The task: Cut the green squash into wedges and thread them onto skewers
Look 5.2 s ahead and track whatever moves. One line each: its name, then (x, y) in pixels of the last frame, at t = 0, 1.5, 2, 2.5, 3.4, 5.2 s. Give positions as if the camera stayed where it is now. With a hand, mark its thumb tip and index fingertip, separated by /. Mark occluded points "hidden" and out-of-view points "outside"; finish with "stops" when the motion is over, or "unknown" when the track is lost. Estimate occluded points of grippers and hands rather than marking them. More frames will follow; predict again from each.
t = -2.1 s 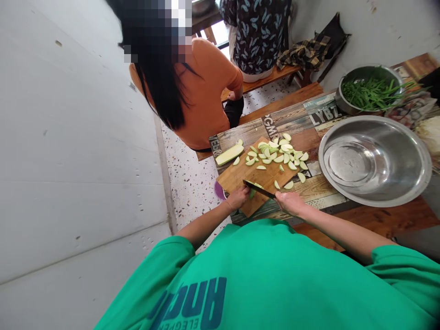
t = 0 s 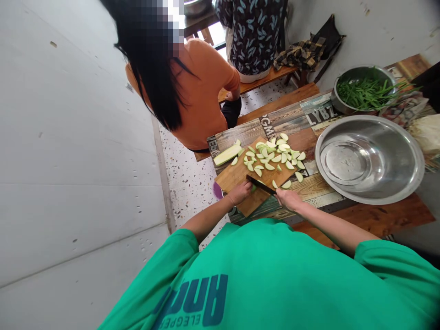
kitchen cleaver: (262, 185) (260, 190) (261, 189) (259, 191) (286, 156) (287, 193)
right hand: (275, 195)/(278, 194) (274, 199)/(276, 198) (275, 199)/(278, 199) (273, 201)/(276, 200) (296, 171)/(297, 174) (308, 209)/(306, 206)

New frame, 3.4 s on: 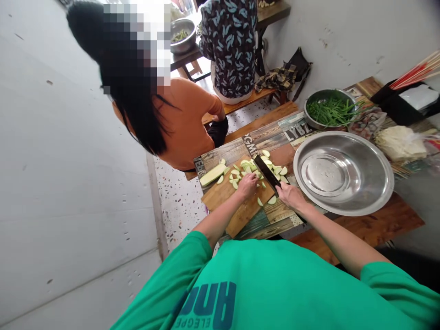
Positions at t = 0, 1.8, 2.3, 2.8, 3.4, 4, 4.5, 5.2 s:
kitchen cleaver: (267, 173) (272, 210) (251, 205) (260, 197) (253, 202) (252, 201) (245, 203) (247, 203)
green squash half: (212, 174) (212, 171) (217, 220) (236, 212) (237, 211) (233, 212) stops
left hand: (256, 179)/(259, 179) (211, 184)/(211, 175) (218, 218)/(223, 221) (232, 208)/(233, 215) (243, 218)/(245, 205) (239, 206)/(236, 197) (236, 207)/(238, 204) (237, 207)/(239, 203)
right hand: (277, 188)/(280, 190) (291, 226)/(290, 223) (267, 215)/(268, 215) (274, 209)/(275, 209) (266, 216)/(267, 216) stops

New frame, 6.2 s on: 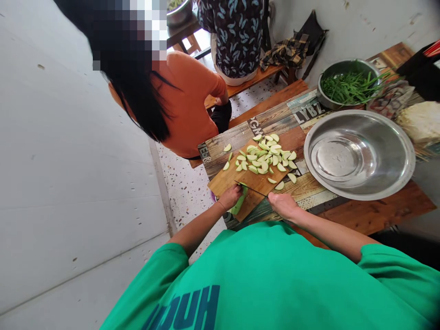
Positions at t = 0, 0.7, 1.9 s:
kitchen cleaver: (254, 190) (253, 190) (259, 183)
green squash half: (239, 201) (239, 201) (247, 192)

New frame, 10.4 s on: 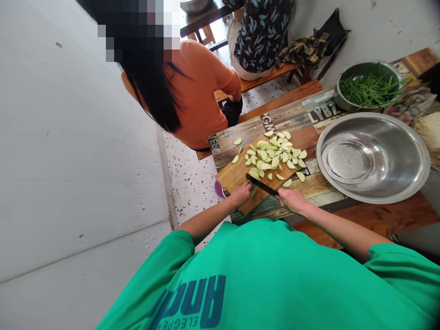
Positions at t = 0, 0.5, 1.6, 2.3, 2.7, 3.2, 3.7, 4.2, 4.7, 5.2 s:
kitchen cleaver: (263, 185) (261, 186) (260, 191) (260, 192) (260, 192) (260, 194) (260, 196) (258, 192) (276, 176) (281, 182)
green squash half: (254, 190) (254, 189) (252, 191) (252, 192) (251, 192) (251, 193) (250, 192) (250, 188) (253, 182) (252, 178)
left hand: (252, 191)/(253, 189) (250, 193)/(252, 190) (250, 193)/(251, 191) (249, 195)/(250, 194) (246, 197)/(249, 196) (247, 197)/(248, 198) (247, 198)/(248, 200) (250, 196)/(249, 195) (248, 192)/(247, 179) (243, 177)/(248, 166)
right hand: (277, 196)/(281, 197) (277, 197)/(281, 197) (274, 200)/(278, 201) (274, 202)/(278, 203) (275, 203)/(280, 203) (274, 204)/(278, 204) (274, 206)/(280, 206) (272, 202)/(277, 202) (289, 191)/(295, 193) (301, 193)/(303, 188)

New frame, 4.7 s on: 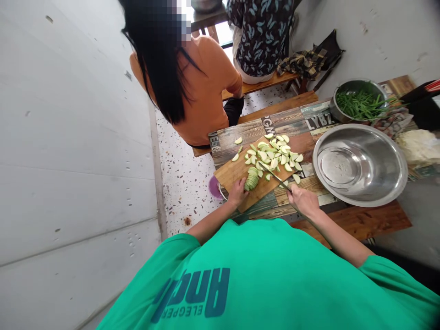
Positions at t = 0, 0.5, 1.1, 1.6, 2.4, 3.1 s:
kitchen cleaver: (275, 176) (279, 182) (282, 183) (275, 185) (297, 207) (432, 178)
green squash half: (251, 182) (251, 177) (255, 172) (258, 168) (252, 180) (252, 180)
left hand: (246, 191)/(246, 178) (242, 176)/(247, 165) (267, 183)/(270, 176) (255, 170)/(258, 167) unknown
right hand: (287, 191)/(292, 193) (298, 193)/(300, 189) (293, 193)/(294, 188) (297, 197)/(296, 192) (312, 227)/(314, 223) (424, 206)/(434, 199)

